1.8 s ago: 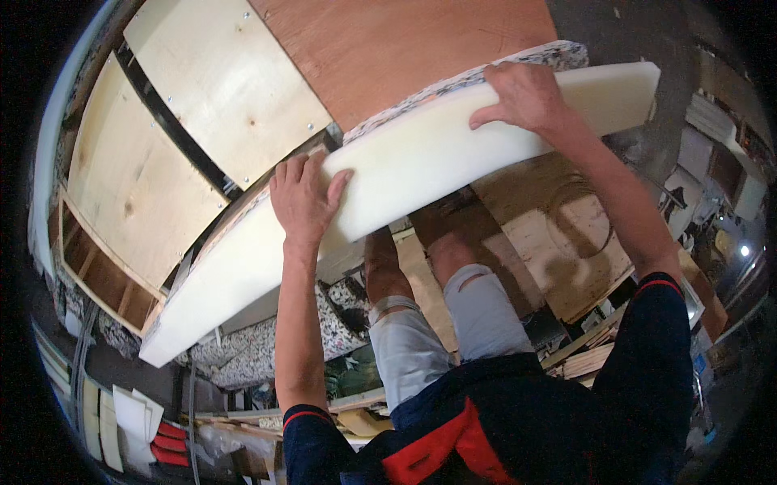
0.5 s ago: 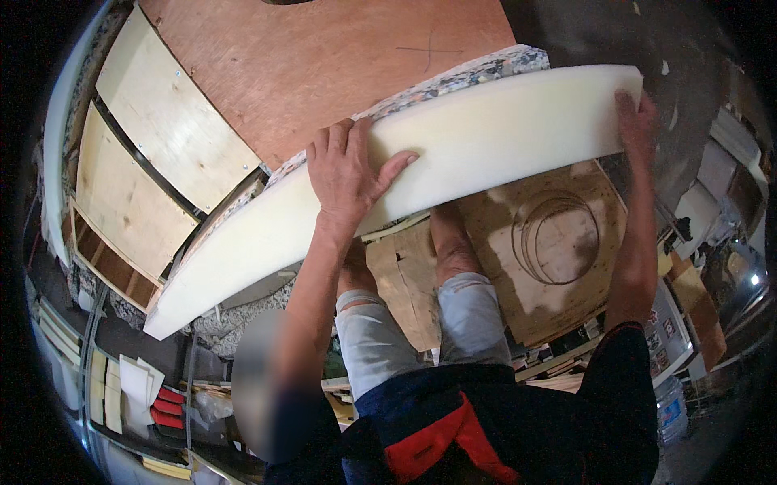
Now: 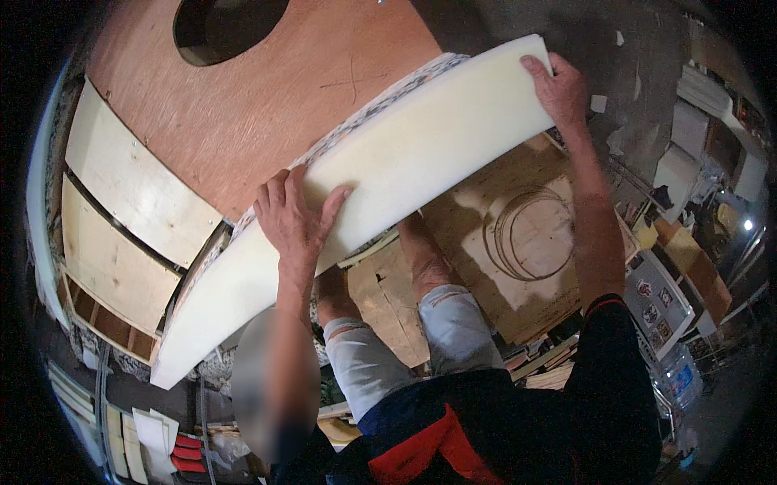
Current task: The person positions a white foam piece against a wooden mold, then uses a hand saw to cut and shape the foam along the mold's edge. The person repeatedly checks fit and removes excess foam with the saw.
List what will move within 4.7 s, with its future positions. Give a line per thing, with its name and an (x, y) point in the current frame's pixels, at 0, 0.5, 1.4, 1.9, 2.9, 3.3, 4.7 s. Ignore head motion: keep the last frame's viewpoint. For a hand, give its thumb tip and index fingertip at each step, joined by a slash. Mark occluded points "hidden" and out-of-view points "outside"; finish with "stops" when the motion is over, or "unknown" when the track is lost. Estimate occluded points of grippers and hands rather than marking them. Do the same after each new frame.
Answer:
long white foam strip: (346, 194) (339, 193) (274, 257) (244, 282) (243, 284) (235, 286) (255, 195)
left hand: (342, 189)/(301, 167) (340, 189)/(299, 166) (405, 173)/(376, 128) (246, 276)/(219, 240) (236, 255)/(229, 239) (232, 248)/(231, 239) (221, 183)/(218, 171)
right hand: (518, 60)/(534, 71) (509, 55)/(528, 71) (455, 93)/(477, 51) (267, 247)/(252, 226) (266, 267)/(252, 230) (261, 270)/(248, 231) (388, 220)/(405, 210)

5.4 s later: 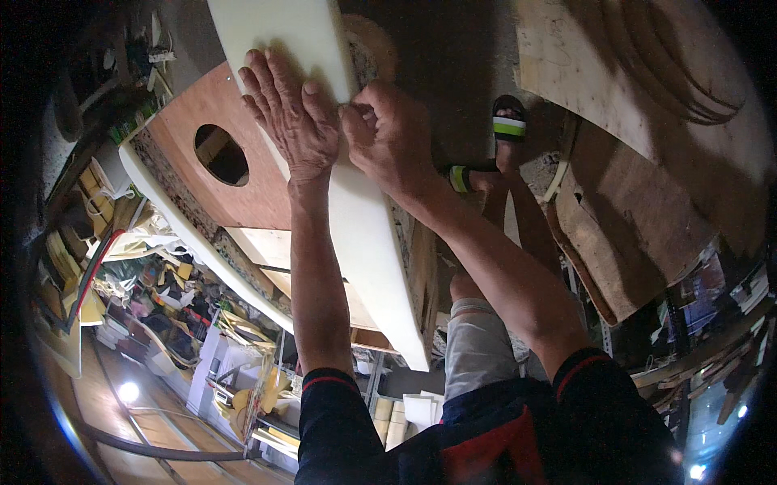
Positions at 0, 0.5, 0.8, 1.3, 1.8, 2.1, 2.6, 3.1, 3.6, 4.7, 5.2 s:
long white foam strip: (352, 212) (348, 210) (352, 211) (366, 239) (376, 272) (383, 284) (389, 293) (388, 302) (390, 295) (383, 280) (385, 287)
left hand: (315, 84)/(269, 49) (316, 88)/(272, 47) (333, 81)/(292, 37) (337, 55)/(290, 21) (342, 231)/(302, 219) (342, 238)/(311, 229) (356, 241)/(318, 226) (360, 241)/(320, 224) (362, 239)/(322, 224) (360, 277)/(360, 267) (377, 264)/(361, 253)
right hand: (342, 108)/(356, 105) (341, 123)/(348, 123) (356, 113)/(362, 110) (325, 17)/outside (421, 246)/(439, 242) (391, 271)/(411, 269) (388, 269)/(404, 270) (389, 271)/(397, 275) (398, 262)/(409, 261) (356, 227)/(333, 207) (376, 232)/(340, 213)

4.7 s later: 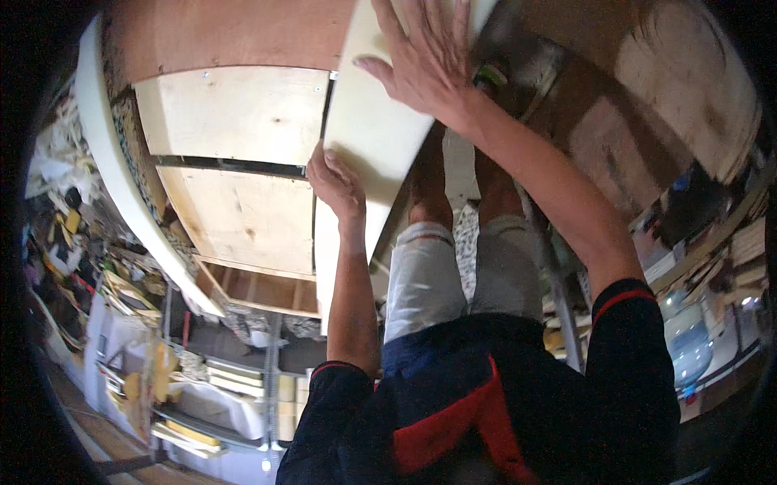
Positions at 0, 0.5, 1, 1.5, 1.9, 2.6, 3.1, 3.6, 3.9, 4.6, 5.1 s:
long white foam strip: (376, 139) (368, 158) (370, 165) (376, 152) (366, 176) (380, 130) (382, 109) (389, 78) (390, 76) (379, 141) (375, 151)
left hand: (328, 145)/(322, 138) (371, 117)/(338, 110) (376, 107)/(344, 103) (347, 93)/(341, 100) (354, 89)/(349, 97) (364, 130)/(320, 142) (365, 114)/(311, 126) (430, 5)/outside (434, 8)/outside outside (389, 145)/(342, 156)
right hand: (376, 45)/outside (387, 69)/(378, 10) (385, 67)/(375, 7) (387, 62)/(383, 4) (391, 53)/outside (378, 86)/(356, 32) (390, 6)/outside outside unknown

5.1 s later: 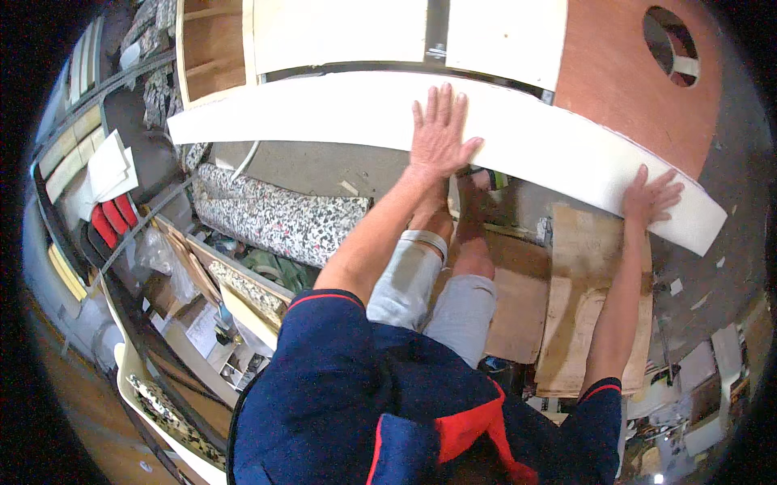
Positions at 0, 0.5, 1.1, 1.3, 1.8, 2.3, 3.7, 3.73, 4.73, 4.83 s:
long white foam strip: (467, 121) (397, 110) (385, 96) (355, 109) (327, 115) (353, 116) (308, 126) (307, 126) (296, 124) (297, 124)
left hand: (486, 138)/(465, 94) (412, 110)/(373, 87) (354, 140)/(355, 129) (324, 152)/(331, 136) (303, 137)/(321, 124) (306, 131)/(327, 113) (268, 135)/(282, 121) (267, 136)/(281, 121) (262, 127)/(276, 124) (260, 122)/(277, 126)
right hand: (643, 165)/(676, 171) (449, 136)/(458, 94) (439, 106)/(447, 63) (357, 113)/(354, 102) (319, 125)/(323, 114) (307, 119)/(315, 111) (280, 133)/(279, 118) (280, 133)/(279, 118) (279, 126)/(280, 119) (279, 126)/(280, 119)

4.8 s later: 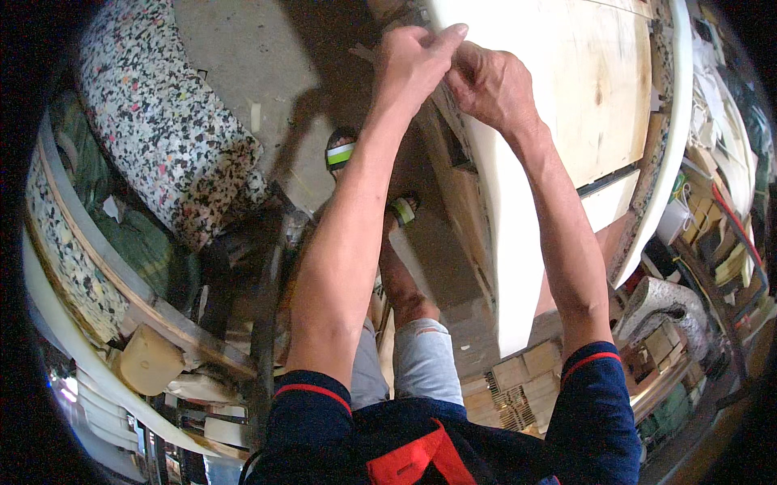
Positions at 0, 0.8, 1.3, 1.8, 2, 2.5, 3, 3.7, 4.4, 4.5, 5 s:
long white foam strip: (510, 158) (510, 175) (513, 190) (515, 204) (517, 212) (517, 218) (507, 172) (506, 91) (505, 143) (510, 177) (504, 178)
left hand: (463, 34)/(443, 57) (461, 18)/(438, 46) (465, 19)/(435, 34) (461, 16)/(432, 27) (459, 19)/(434, 31) (433, 105)/(436, 116) (479, 138)/(463, 134) (520, 58)/(508, 7) (490, 46)/outside (498, 73)/(502, 15) (482, 78)/(484, 17)
right hand: (452, 69)/(460, 66) (471, 133)/(497, 140) (480, 145)/(492, 147) (498, 126)/(495, 135) (503, 140)/(512, 147) (485, 169)/(497, 173) (478, 177)/(486, 172) (461, 114)/(485, 72) (436, 131)/(471, 90) (446, 152)/(484, 111) (481, 200)/(514, 176)

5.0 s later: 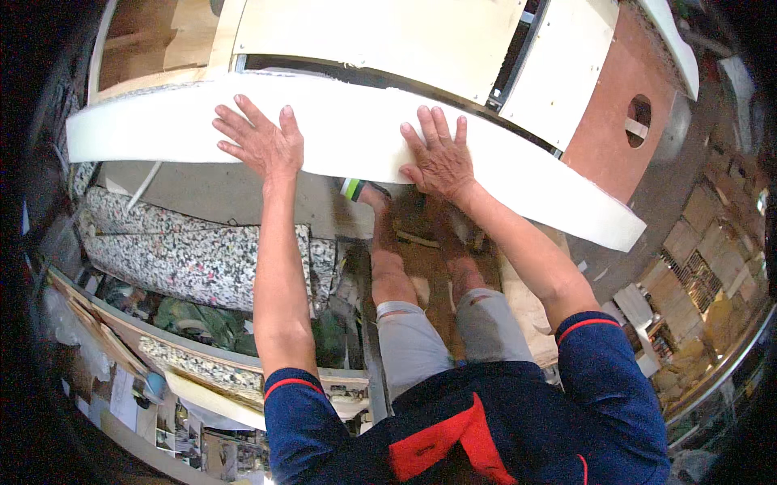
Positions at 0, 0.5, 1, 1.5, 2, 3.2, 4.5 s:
long white foam strip: (395, 136) (386, 137) (360, 131) (362, 130) (361, 133) (370, 129) (198, 124)
left hand: (292, 108)/(235, 99) (310, 106)/(257, 92) (284, 89)/(255, 65) (315, 70)/(295, 83) (313, 66)/(293, 81) (433, 154)/(415, 109) (200, 134)/(224, 112)
right hand: (400, 168)/(403, 124) (435, 172)/(449, 131) (441, 163)/(466, 118) (386, 117)/(407, 77) (380, 114)/(404, 95) (480, 172)/(499, 136) (143, 131)/(121, 114)

